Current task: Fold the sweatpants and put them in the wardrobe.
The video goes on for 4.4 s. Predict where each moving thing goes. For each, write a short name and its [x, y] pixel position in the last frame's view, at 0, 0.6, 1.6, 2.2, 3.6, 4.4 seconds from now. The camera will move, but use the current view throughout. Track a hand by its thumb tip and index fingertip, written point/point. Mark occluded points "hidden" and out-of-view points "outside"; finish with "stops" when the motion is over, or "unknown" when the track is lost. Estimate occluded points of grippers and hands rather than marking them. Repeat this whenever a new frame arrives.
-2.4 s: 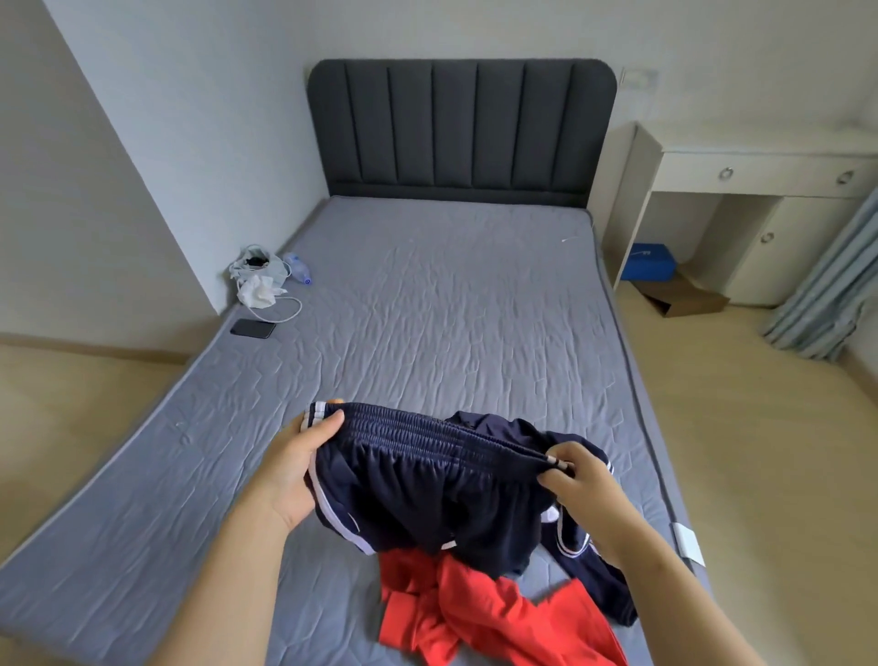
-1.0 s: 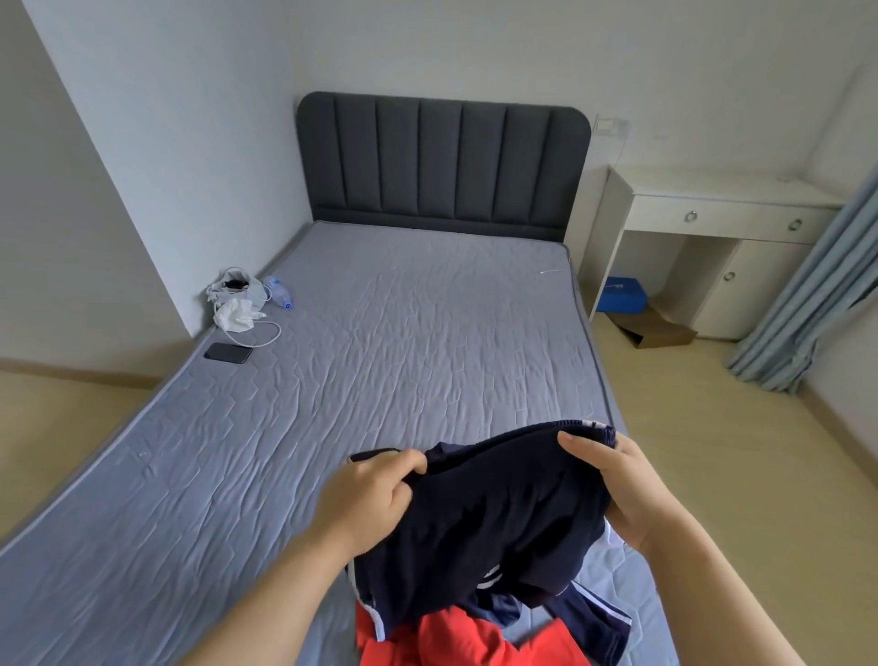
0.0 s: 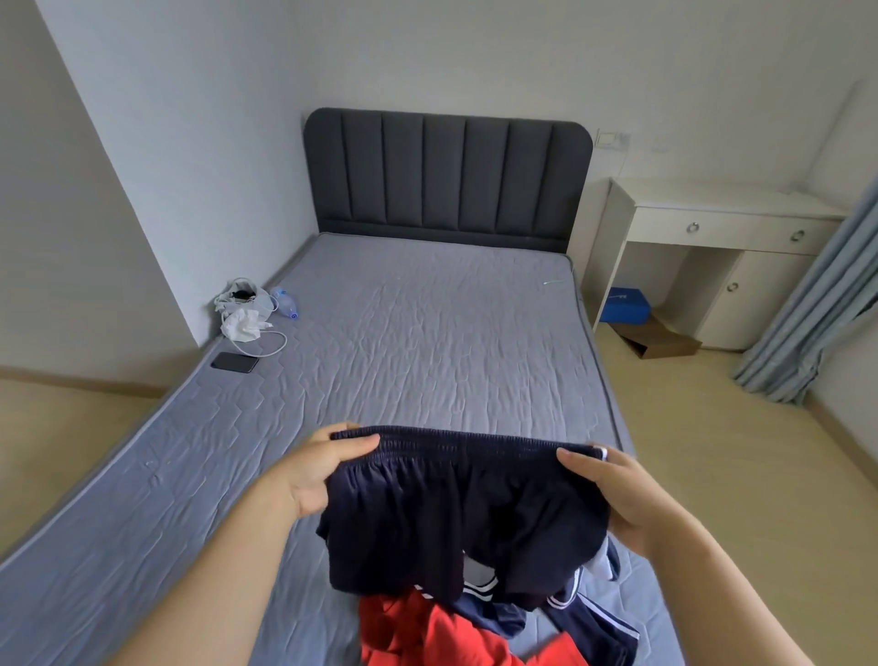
navy sweatpants with white stripes: [464, 508] [482, 519] [485, 491] [329, 341] [202, 269] [161, 259]
left hand: [380, 447]/[379, 440] [475, 421]/[464, 424] [470, 400]/[434, 358] [229, 153]/[209, 108] [73, 128]/[73, 120] [41, 166]/[26, 136]
right hand: [550, 455]/[548, 460] [502, 437]/[472, 436] [496, 386]/[497, 377] [312, 158]/[316, 168] [195, 122]/[203, 130] [200, 171]/[175, 167]

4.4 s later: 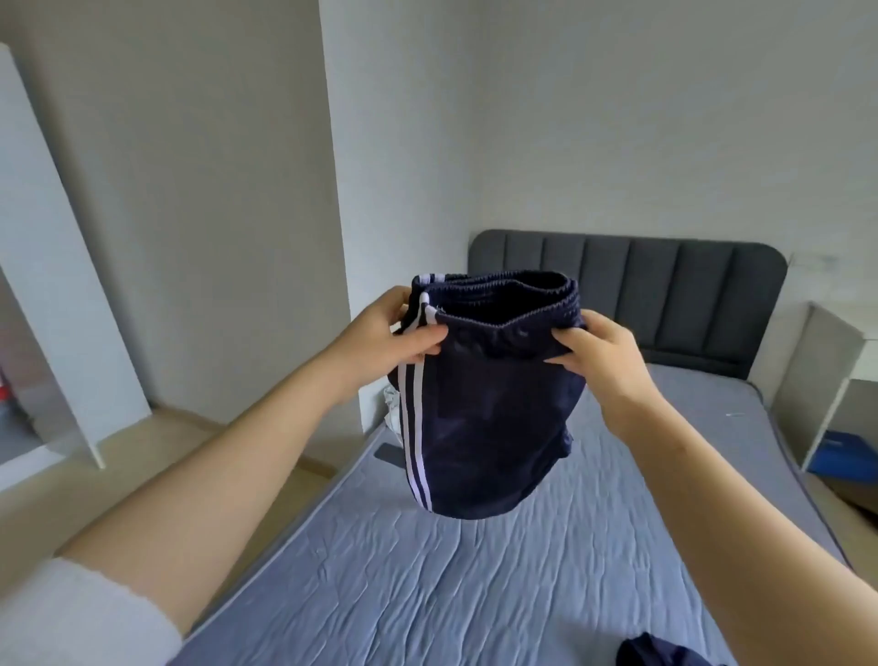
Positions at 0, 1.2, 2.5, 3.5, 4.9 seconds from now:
navy sweatpants with white stripes: [487, 405] [481, 610] [476, 636] outside outside
left hand: [442, 329]/[438, 305] [470, 543]/[435, 511] outside outside outside
right hand: [554, 334]/[540, 332] [509, 538]/[524, 522] outside outside outside

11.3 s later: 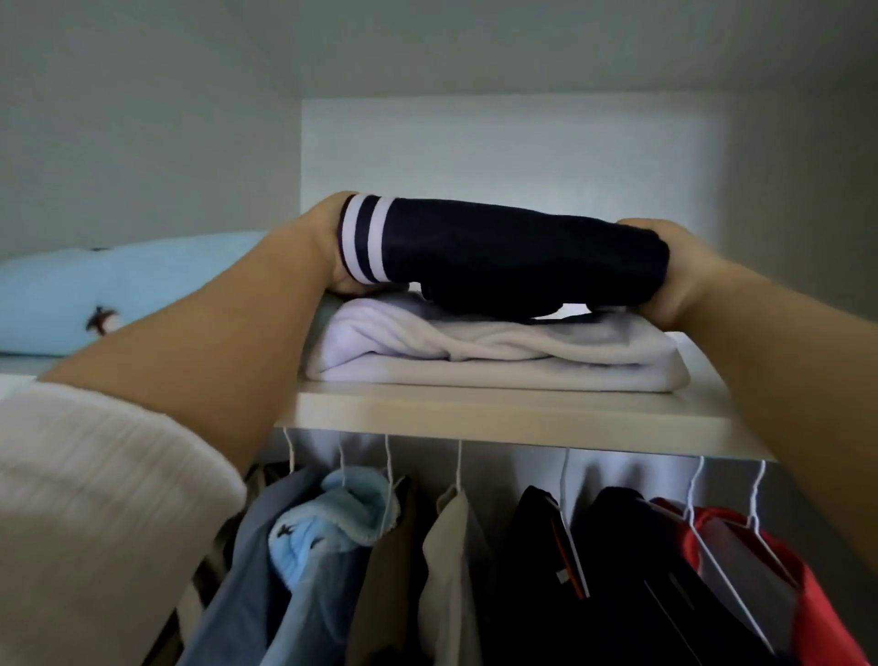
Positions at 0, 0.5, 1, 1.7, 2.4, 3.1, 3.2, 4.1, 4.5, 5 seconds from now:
navy sweatpants with white stripes: hidden hidden [493, 287] [499, 313] hidden hidden hidden hidden hidden hidden

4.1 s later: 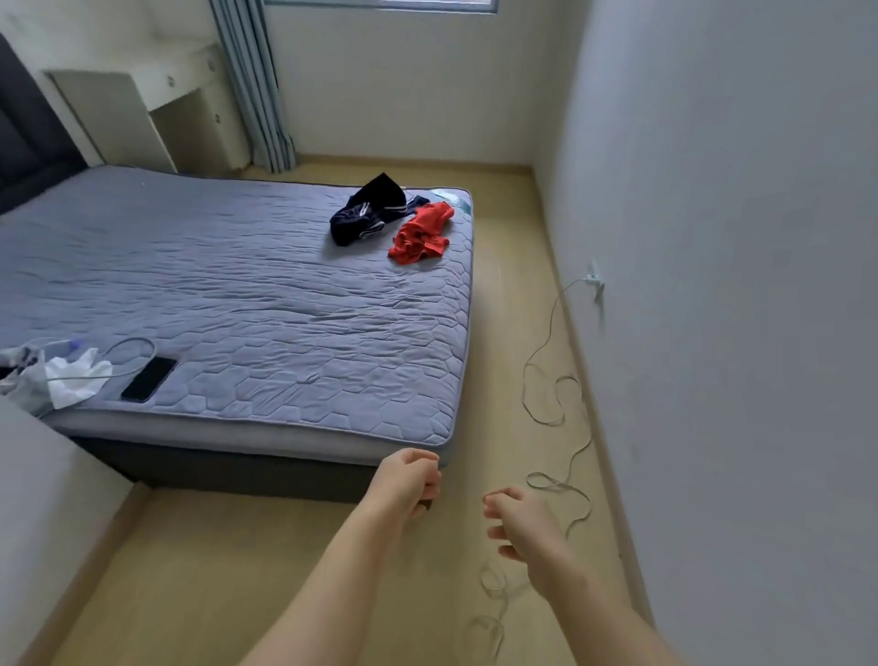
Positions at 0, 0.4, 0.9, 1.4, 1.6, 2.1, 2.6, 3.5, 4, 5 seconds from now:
navy sweatpants with white stripes: [370, 210] [370, 210] [370, 210] [370, 210] [370, 210] [370, 210] [370, 210] [366, 208] [372, 182] [399, 133]
left hand: [429, 466]/[442, 459] [480, 362]/[490, 357] [482, 240]/[490, 234] [488, 174]/[493, 171] [478, 159]/[483, 155] [438, 143]/[442, 138] [408, 161]/[410, 157] [366, 218]/[361, 227] [381, 197]/[382, 196] [397, 120]/[388, 104]
right hand: [489, 499]/[477, 500] [529, 389]/[521, 387] [505, 247]/[499, 245] [514, 186]/[510, 185] [503, 175]/[501, 172] [462, 151]/[460, 150] [426, 158]/[425, 158] [410, 205]/[409, 201] [401, 184]/[399, 181] [394, 108]/[397, 111]

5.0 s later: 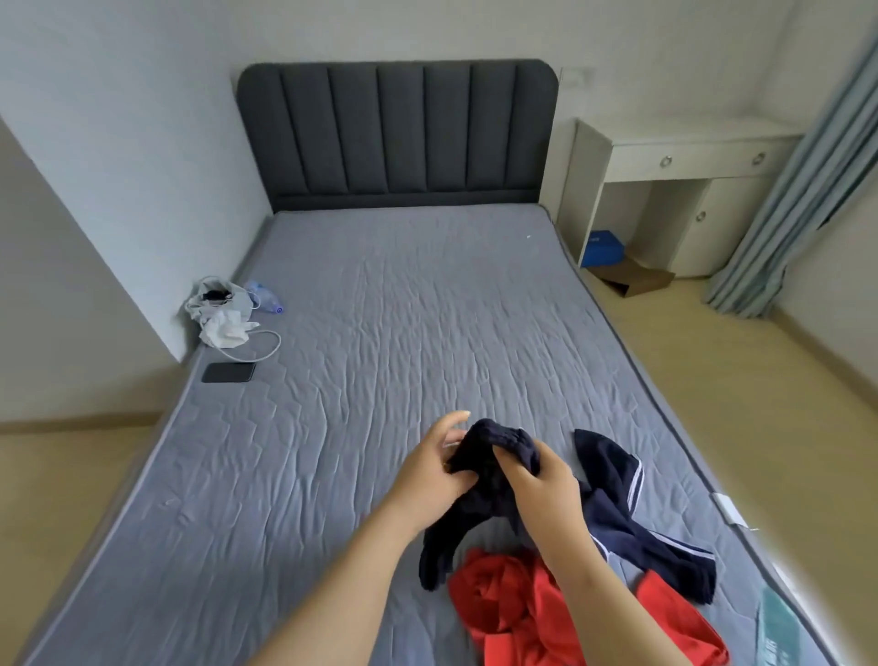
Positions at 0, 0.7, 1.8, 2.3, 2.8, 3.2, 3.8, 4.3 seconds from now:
navy sweatpants with white stripes: [497, 488] [511, 507] [486, 78] [443, 419] [445, 538] [445, 541] [441, 550] [438, 556]
left hand: [476, 470]/[485, 427] [491, 419]/[458, 394] outside [388, 351]/[385, 329] [360, 470]/[366, 474] [370, 472]/[373, 482] [429, 461]/[426, 479] [480, 513]/[446, 432]
right hand: [496, 446]/[496, 460] [523, 414]/[515, 421] outside [507, 319]/[495, 321] [515, 472]/[511, 488] [525, 465]/[514, 481] [465, 481]/[479, 488] [471, 463]/[454, 465]

